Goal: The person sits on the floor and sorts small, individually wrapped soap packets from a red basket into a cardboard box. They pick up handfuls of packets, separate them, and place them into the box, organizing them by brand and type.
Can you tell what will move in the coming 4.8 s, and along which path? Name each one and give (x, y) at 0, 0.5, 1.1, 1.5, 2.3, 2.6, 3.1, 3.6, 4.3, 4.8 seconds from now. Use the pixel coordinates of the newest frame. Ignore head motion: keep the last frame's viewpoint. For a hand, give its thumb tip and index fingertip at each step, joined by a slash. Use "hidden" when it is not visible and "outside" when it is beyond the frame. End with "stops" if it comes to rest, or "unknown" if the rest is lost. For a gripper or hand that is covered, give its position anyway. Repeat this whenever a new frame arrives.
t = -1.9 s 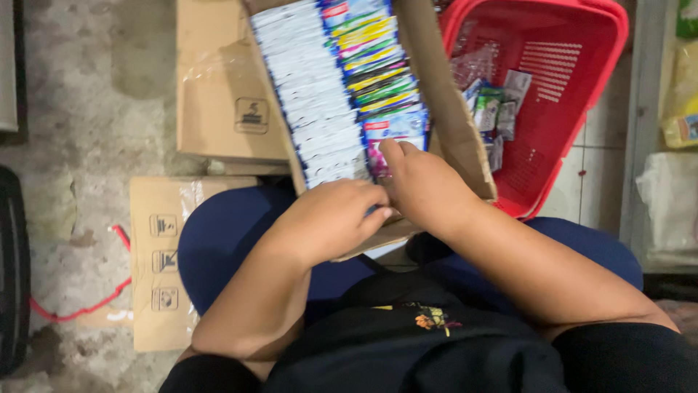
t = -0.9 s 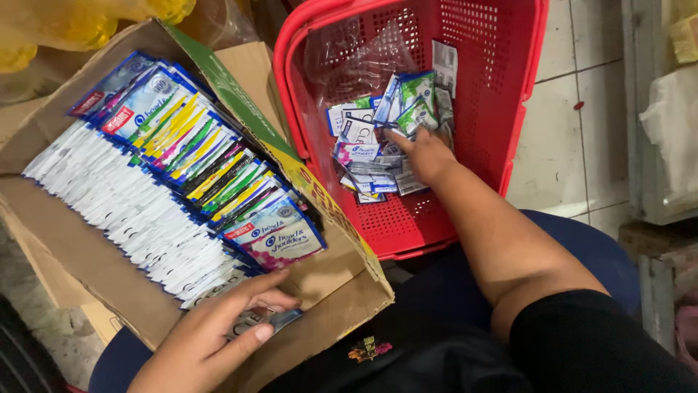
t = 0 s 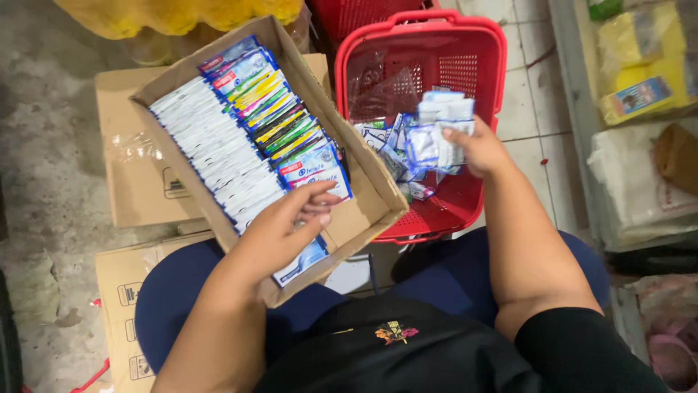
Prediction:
bunch of blue and white sachets: (437, 133) (275, 283) (86, 292) (122, 256) (112, 216) (95, 209) (73, 214) (71, 217) (90, 213) (83, 215)
white Clear sachet: hidden hidden (321, 182) (322, 192) (316, 179) (339, 195) (331, 195) (336, 193) (334, 189) (289, 253)
blue and white Dove sachet: hidden hidden (293, 196) (301, 186) (255, 166) (216, 167) stops
pink Head & Shoulders sachet: (324, 183) (324, 183) (324, 183) (324, 183) (324, 183) hidden hidden hidden (319, 196) (310, 211)
left hand: (325, 220)/(331, 187) (304, 210)/(307, 138) (298, 196)/(294, 156) (296, 189)/(287, 153) (244, 176)/(227, 148) (210, 179)/(193, 154) (208, 179)/(194, 156) (206, 179)/(191, 154) (204, 179)/(191, 153) (204, 181)/(189, 159)
right hand: (444, 132)/(441, 117) (384, 153)/(365, 127) (321, 172)/(338, 126) (334, 189)/(345, 183) (336, 176)/(328, 153) (349, 192)/(345, 177) (347, 199)/(335, 172) (350, 200)/(345, 172) (352, 175)/(338, 163) (311, 263)/(293, 249)

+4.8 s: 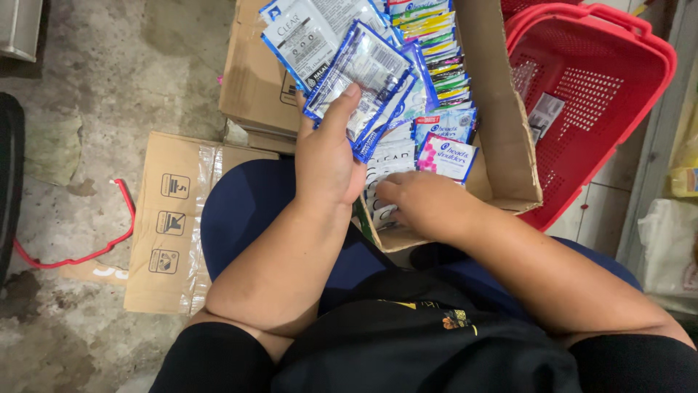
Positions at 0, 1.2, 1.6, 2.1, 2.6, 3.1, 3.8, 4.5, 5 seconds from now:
bunch of blue and white sachets: (347, 66) (412, 91) (377, 75) (372, 74) (374, 75) (361, 68) (363, 67) stops
white Clear sachet: (384, 202) (400, 208) stops
blue and white Dove sachet: (360, 79) (521, 96) (522, 101) (522, 122) (511, 127) (451, 156) (445, 159) (443, 165) (443, 152)
blue and white Dove sachet: hidden (433, 139) (411, 118) (409, 116) (409, 114) (403, 106) stops
left hand: (352, 93)/(334, 64) (405, 113)/(394, 75) (378, 98)/(362, 63) (374, 96)/(361, 61) (375, 94)/(358, 60) (363, 91)/(348, 63) unknown
right hand: (397, 219)/(383, 199) (547, 107)/(552, 90) (549, 131)/(576, 77) (538, 137)/(558, 75) (534, 128)/(549, 97) (458, 159)/(468, 133) (456, 156)/(466, 135) (450, 173)/(467, 149) (468, 139)/(464, 117)

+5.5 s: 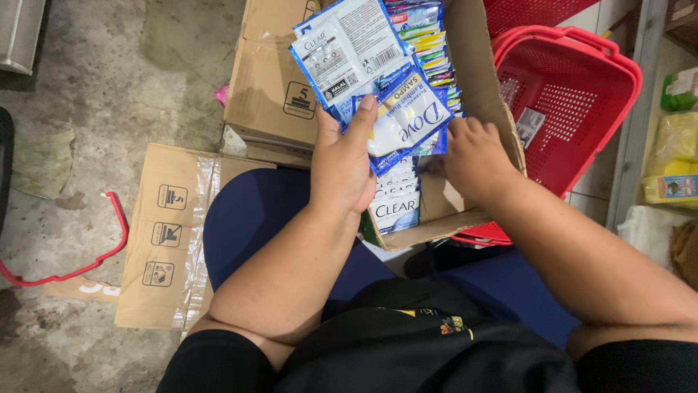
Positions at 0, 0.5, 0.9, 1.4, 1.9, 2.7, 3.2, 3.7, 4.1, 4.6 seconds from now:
blue and white Dove sachet: (406, 118) (407, 118) (408, 126) (487, 108) (439, 173) (429, 163) stops
leaf-print Head & Shoulders sachet: hidden hidden hidden (402, 124) (403, 126) (404, 127) (408, 130) (407, 132) (418, 130) (446, 132)
left hand: (370, 103)/(354, 71) (374, 104)/(357, 72) (381, 107)/(361, 75) (371, 105)/(353, 74) (370, 104)/(355, 73) (372, 106)/(358, 77) (371, 112)/(360, 82) (380, 115)/(364, 84) (378, 109)/(364, 79) (374, 106)/(361, 77)
right hand: (439, 162)/(448, 138) (434, 150)/(444, 111) (472, 119)/(479, 107) (526, 91)/(527, 84) (448, 182)/(450, 151) (429, 157)/(432, 141) (432, 153)/(429, 147) (441, 161)/(434, 149) (453, 138)/(456, 128) (446, 160)/(447, 139)

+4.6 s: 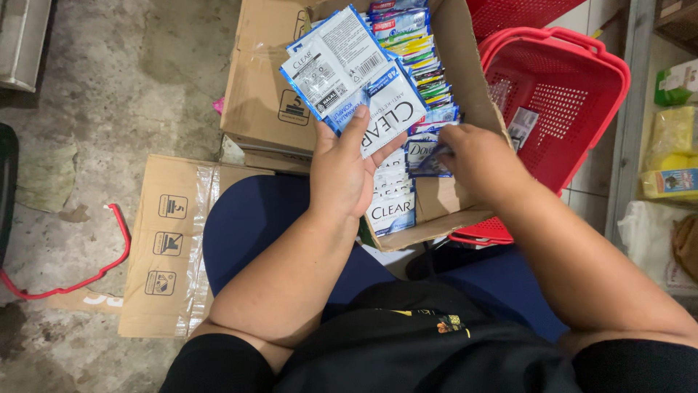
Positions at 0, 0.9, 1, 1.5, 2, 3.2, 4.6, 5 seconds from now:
leaf-print Head & Shoulders sachet: (438, 133) (435, 128) (428, 133) (426, 134) (422, 138) (431, 139) (425, 138) (424, 135)
right hand: (440, 161)/(440, 139) (426, 168)/(425, 141) (435, 155)/(429, 138) (439, 148)/(432, 135) (437, 150)/(428, 122) (423, 151)/(462, 110) (427, 145)/(430, 121) (422, 148)/(430, 122)

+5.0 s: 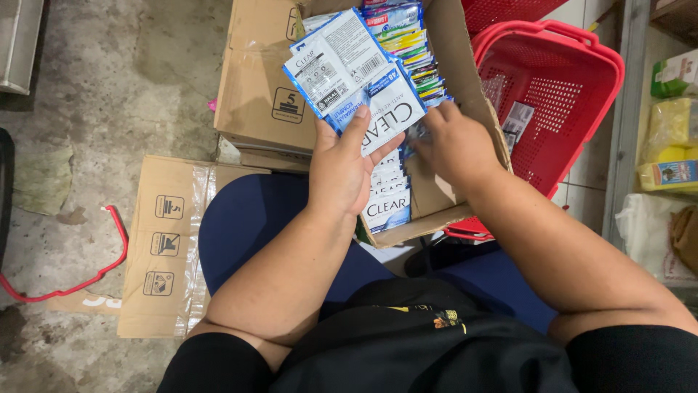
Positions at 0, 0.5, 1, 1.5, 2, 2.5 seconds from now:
bunch of blue and white sachets: (352, 81) (360, 87) (366, 87) (363, 80) stops
leaf-print Head & Shoulders sachet: (420, 132) (420, 142) (420, 174) (420, 174) hidden hidden
white Clear sachet: (384, 112) (389, 118) (400, 123) (447, 149) (426, 170) (432, 170)
white Clear sachet: hidden (345, 65) (354, 71) (249, 147) stops
left hand: (363, 111)/(349, 84) (363, 113)/(358, 87) (378, 118)/(385, 100) (359, 107)/(359, 88) stops
right hand: (418, 145)/(425, 118) (411, 156)/(424, 113) (421, 138)/(420, 132) (465, 139)/(463, 128) (431, 180)/(426, 146) (435, 166)/(435, 146)

